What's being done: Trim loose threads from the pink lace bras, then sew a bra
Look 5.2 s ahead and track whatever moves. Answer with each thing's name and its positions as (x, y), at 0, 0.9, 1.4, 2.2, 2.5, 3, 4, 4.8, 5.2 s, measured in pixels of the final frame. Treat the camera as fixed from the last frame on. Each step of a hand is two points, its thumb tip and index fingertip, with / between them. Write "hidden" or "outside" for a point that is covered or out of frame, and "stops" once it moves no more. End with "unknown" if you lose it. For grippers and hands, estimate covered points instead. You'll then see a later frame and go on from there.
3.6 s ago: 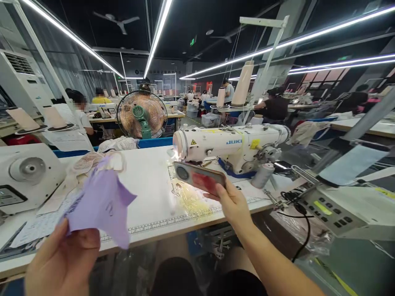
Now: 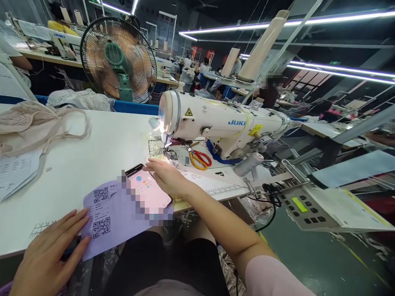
smartphone: (148, 190) (140, 188) (129, 225) (136, 271) (140, 208) (135, 201) (138, 202) stops
left hand: (85, 238)/(91, 217) (89, 240)/(90, 218) (102, 229)/(93, 216) unknown
right hand: (155, 173)/(142, 167) (146, 213)/(155, 190) (160, 266)/(164, 217) outside/(200, 289) (157, 236)/(162, 212) (131, 221)/(145, 196) (151, 186)/(144, 182) (168, 191)/(161, 189) (164, 200)/(155, 194)

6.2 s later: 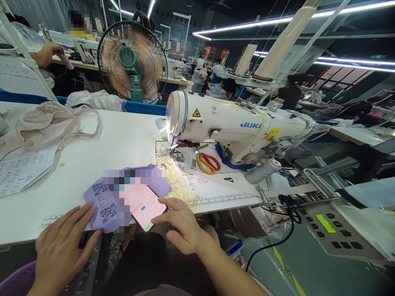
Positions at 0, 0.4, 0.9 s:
right hand: (168, 236)/(154, 222) (144, 243)/(161, 189) (139, 236)/(156, 192)

